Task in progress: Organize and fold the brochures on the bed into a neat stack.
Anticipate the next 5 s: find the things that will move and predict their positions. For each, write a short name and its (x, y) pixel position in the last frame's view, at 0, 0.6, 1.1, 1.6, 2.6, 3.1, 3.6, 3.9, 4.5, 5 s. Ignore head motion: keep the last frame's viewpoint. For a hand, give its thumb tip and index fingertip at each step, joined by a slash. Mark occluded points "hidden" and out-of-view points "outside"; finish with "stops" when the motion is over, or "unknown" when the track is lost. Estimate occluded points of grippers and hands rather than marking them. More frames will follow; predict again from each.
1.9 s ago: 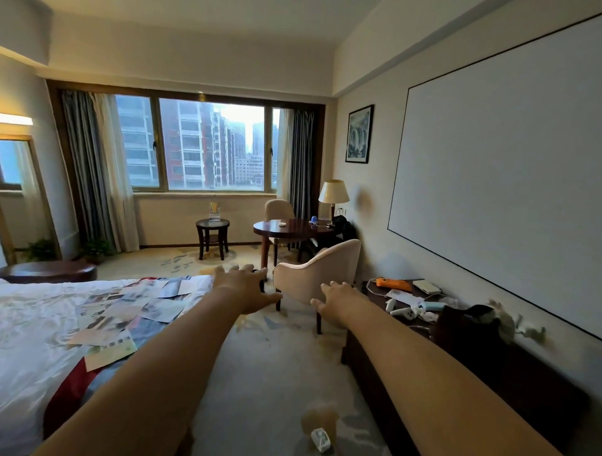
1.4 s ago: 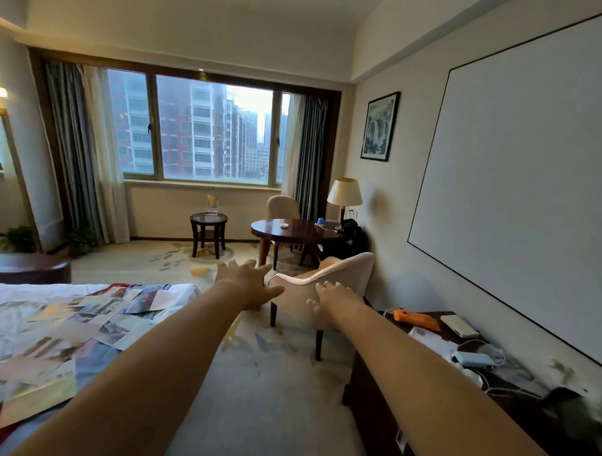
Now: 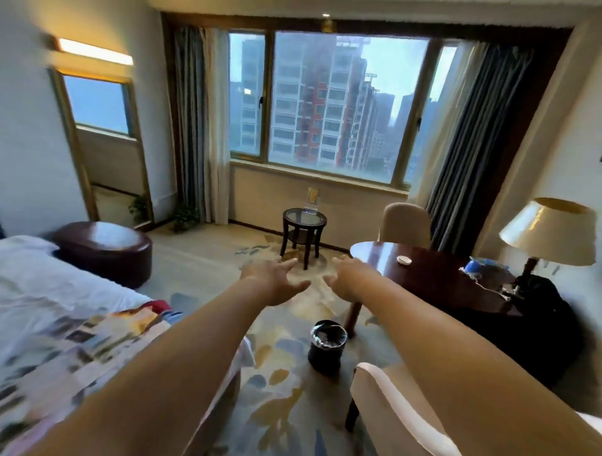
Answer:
peach brochure with red monument cover: (99, 340) (99, 340) (99, 340) (99, 340) (99, 340) (56, 392) (63, 403) (53, 407) (71, 395) (96, 378)
left hand: (312, 281)/(295, 256) (92, 242)/(70, 230) (14, 259)/outside (35, 322)/(9, 325) (17, 417)/(0, 410) (27, 436)/(3, 434) (37, 451)/(12, 450) outside (33, 447)/outside (55, 424)/(28, 429)
right hand: (323, 275)/(334, 259) (98, 249)/(103, 236) (29, 252)/(27, 242) (37, 316)/(31, 309) (32, 403)/(26, 392) (43, 424)/(36, 413) (44, 436)/(42, 421) (39, 443)/(36, 425) (54, 428)/(48, 413) (83, 410)/(77, 398)

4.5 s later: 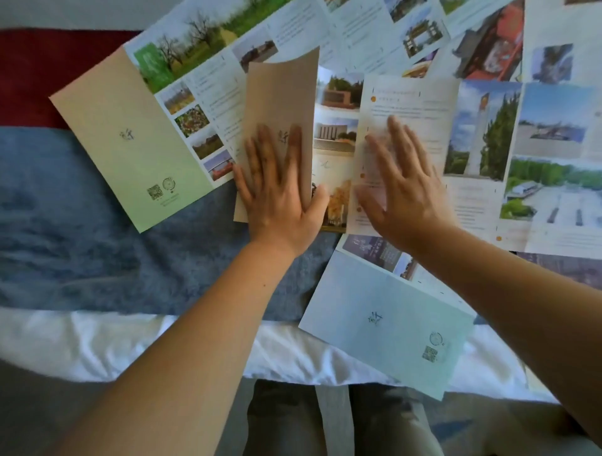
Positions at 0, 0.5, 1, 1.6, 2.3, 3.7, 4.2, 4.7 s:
peach brochure with red monument cover: (433, 158) (494, 175) (547, 186) (524, 183) (360, 194) (372, 194) (359, 193) (353, 190)
left hand: (320, 183)/(287, 129) (367, 186)/(340, 136) (424, 210)/(409, 150) (435, 200)/(418, 151) (276, 224)/(245, 184) (294, 225)/(252, 173) (280, 216)/(230, 170) (280, 215)/(238, 171)
right hand: (360, 182)/(380, 131) (410, 205)/(429, 156) (469, 204)/(502, 150) (478, 196)/(503, 154) (312, 216)/(320, 173) (351, 212)/(352, 169) (300, 214)/(303, 172) (280, 214)/(279, 175)

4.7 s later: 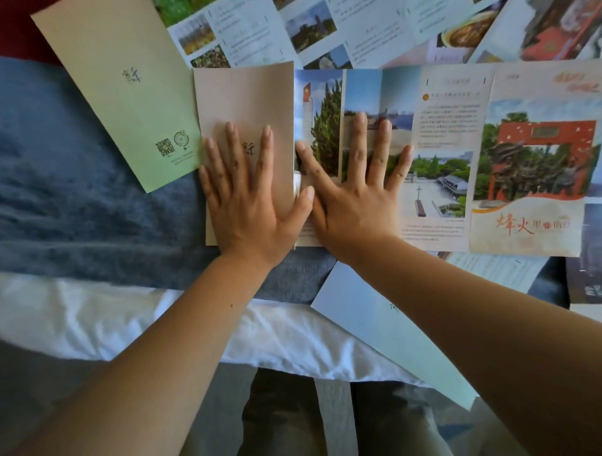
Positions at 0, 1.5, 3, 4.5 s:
peach brochure with red monument cover: (395, 158) (451, 170) (300, 170) (193, 147)
left hand: (305, 184)/(260, 128) (456, 204)/(438, 138) (301, 204)/(288, 158) (113, 188)/(66, 125)
right hand: (305, 183)/(307, 137) (542, 186)/(559, 141) (320, 193)/(341, 140) (169, 190)/(156, 130)

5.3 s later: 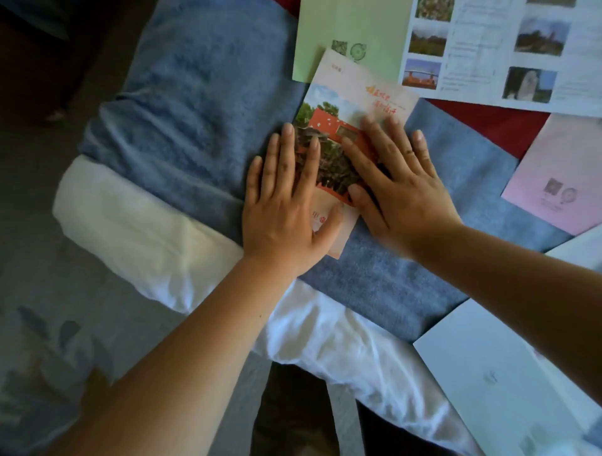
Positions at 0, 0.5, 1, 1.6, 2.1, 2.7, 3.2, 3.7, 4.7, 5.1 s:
peach brochure with red monument cover: (340, 155) (268, 130) (259, 131) (244, 138) (207, 128) stops
light blue-green brochure: (522, 367) (522, 367) (522, 367) (522, 367) (522, 367) outside outside (571, 232) (548, 208) (539, 215)
left hand: (336, 201)/(308, 141) (241, 170)/(233, 119) (253, 185)/(221, 135) (259, 182)/(233, 131) (477, 193)/(471, 132) (568, 341)/(569, 278) (547, 321)/(570, 261) (501, 211)/(519, 135) (481, 198)/(491, 132) (456, 196)/(465, 132)
right hand: (354, 181)/(353, 134) (262, 160)/(265, 112) (242, 149)/(242, 92) (258, 140)/(258, 87) (528, 182)/(560, 134) outside outside (553, 237)/(596, 198) (515, 222)/(560, 183) (527, 225)/(573, 188)

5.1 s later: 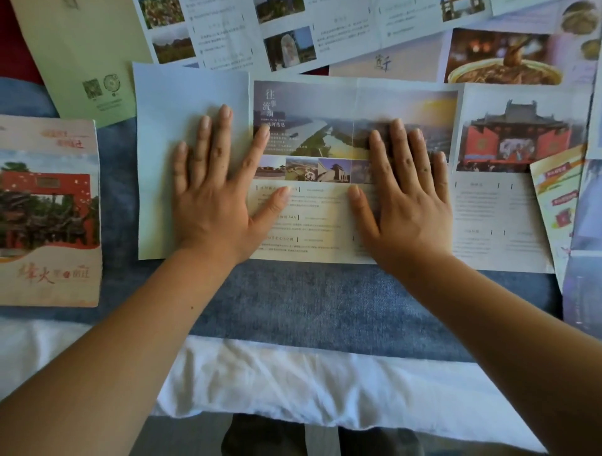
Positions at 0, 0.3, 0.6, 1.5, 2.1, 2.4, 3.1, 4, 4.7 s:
light blue-green brochure: (356, 174) (353, 173) (369, 175) (456, 182) (477, 183) (448, 188) (369, 198) (343, 193) (360, 194)
left hand: (283, 186)/(257, 123) (285, 176)/(218, 104) (304, 177)/(237, 112) (398, 208)/(388, 124) (457, 190)/(438, 134) (419, 200)/(407, 147) (271, 215)/(253, 161) (268, 214)/(197, 145) (263, 208)/(216, 147)
right hand: (359, 185)/(386, 132) (357, 183)/(384, 131) (357, 185)/(383, 131) (468, 188)/(498, 135) (484, 185)/(517, 139) (454, 192)/(488, 144) (358, 208)/(379, 150) (291, 207)/(314, 146) (355, 203)/(373, 149)

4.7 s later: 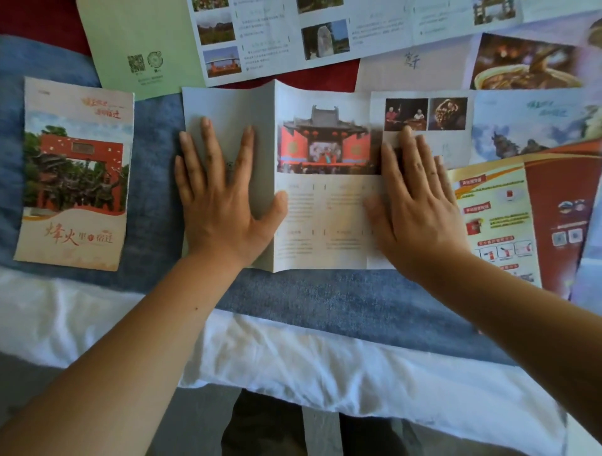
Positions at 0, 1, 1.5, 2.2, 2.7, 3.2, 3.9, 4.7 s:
light blue-green brochure: (381, 181) (420, 194) (427, 195) (430, 202) (418, 199) (353, 191) (351, 190) (356, 175)
left hand: (285, 189)/(244, 128) (402, 205)/(363, 136) (407, 207)/(367, 139) (435, 212)/(405, 150) (416, 202)/(388, 146) (341, 197)/(317, 142) (352, 205)/(315, 157) (337, 194)/(343, 149)
right hand: (373, 193)/(394, 142) (388, 208)/(412, 154) (470, 207)/(497, 158) (448, 216)/(475, 169) (440, 216)/(472, 169) (376, 209)/(406, 162) (373, 207)/(402, 160) (361, 204)/(370, 158)

